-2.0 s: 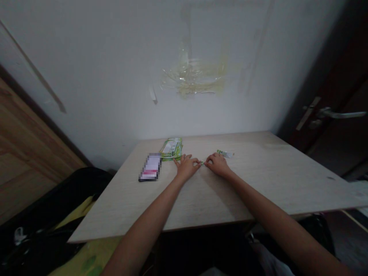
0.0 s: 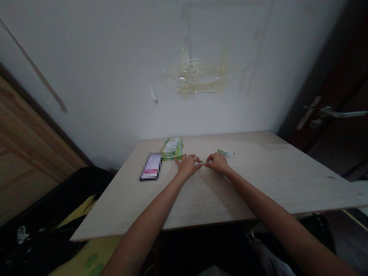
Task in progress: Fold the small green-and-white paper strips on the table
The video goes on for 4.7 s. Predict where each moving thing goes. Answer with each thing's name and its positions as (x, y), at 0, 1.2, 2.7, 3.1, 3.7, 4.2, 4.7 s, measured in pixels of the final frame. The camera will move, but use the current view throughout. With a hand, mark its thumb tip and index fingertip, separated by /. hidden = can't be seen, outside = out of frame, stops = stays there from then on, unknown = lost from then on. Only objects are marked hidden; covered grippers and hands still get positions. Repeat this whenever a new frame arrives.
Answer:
left hand: (202, 165)/(201, 163) (197, 166)/(200, 162) (198, 160)/(199, 162) (197, 158)/(197, 160) (201, 161)/(201, 162) stops
right hand: (204, 164)/(207, 162) (210, 164)/(207, 161) (209, 159)/(208, 161) (208, 157)/(209, 155) (207, 159)/(208, 157) stops

